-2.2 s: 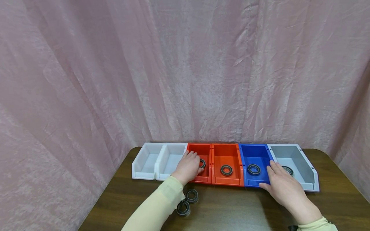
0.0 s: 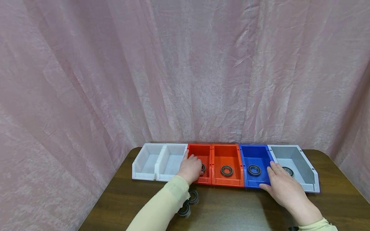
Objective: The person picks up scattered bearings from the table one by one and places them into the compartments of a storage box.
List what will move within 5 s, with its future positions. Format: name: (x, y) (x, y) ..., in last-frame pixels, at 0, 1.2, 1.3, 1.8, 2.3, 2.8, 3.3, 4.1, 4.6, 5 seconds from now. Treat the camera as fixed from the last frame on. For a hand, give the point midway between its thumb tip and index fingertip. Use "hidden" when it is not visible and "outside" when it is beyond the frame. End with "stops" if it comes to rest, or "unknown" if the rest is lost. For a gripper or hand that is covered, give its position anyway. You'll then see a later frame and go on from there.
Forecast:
left hand: (199, 169) (199, 171) (199, 170) (198, 164) (198, 162) (197, 163) (195, 167) (190, 174) (188, 180) (187, 184)

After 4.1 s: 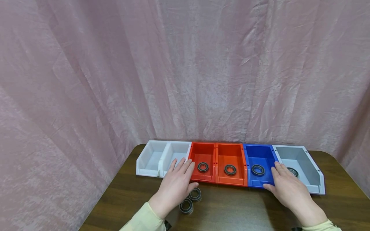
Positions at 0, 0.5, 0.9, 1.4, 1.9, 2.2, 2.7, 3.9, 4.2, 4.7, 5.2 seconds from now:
left hand: (194, 172) (192, 178) (190, 182) (190, 187) (189, 193) (189, 196) (188, 199) (187, 205) stops

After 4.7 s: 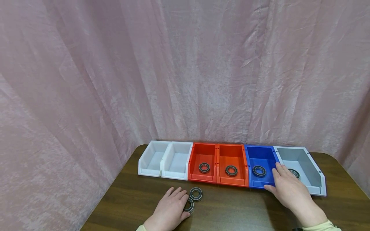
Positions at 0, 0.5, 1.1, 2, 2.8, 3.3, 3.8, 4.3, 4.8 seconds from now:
steel ball bearing with black seal: (187, 205) (187, 205) (187, 204) (185, 194) (184, 182) (183, 177) (182, 170) (181, 165) (181, 160)
left hand: (187, 205) (187, 206) (187, 205) (184, 194) (183, 182) (183, 176) (182, 170) (181, 165) (180, 160)

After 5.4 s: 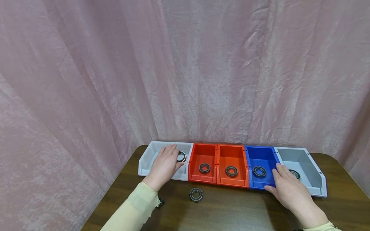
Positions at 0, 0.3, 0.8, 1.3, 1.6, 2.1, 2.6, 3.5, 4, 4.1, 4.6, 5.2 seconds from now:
steel ball bearing with black seal: (180, 157) (180, 155) (179, 154) (180, 154) (181, 155) (181, 157) (181, 159) (181, 163) (181, 164) stops
left hand: (179, 157) (179, 156) (178, 154) (179, 154) (180, 155) (180, 157) (180, 159) (180, 163) (180, 166) stops

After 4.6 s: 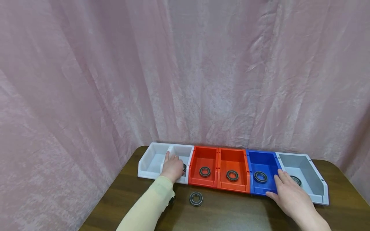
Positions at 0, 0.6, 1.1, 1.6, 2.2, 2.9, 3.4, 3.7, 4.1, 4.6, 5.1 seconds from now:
left hand: (180, 171) (181, 171) (180, 163) (179, 163) (189, 173) (193, 185) (194, 189) (194, 191) (194, 192) (194, 195) (196, 198)

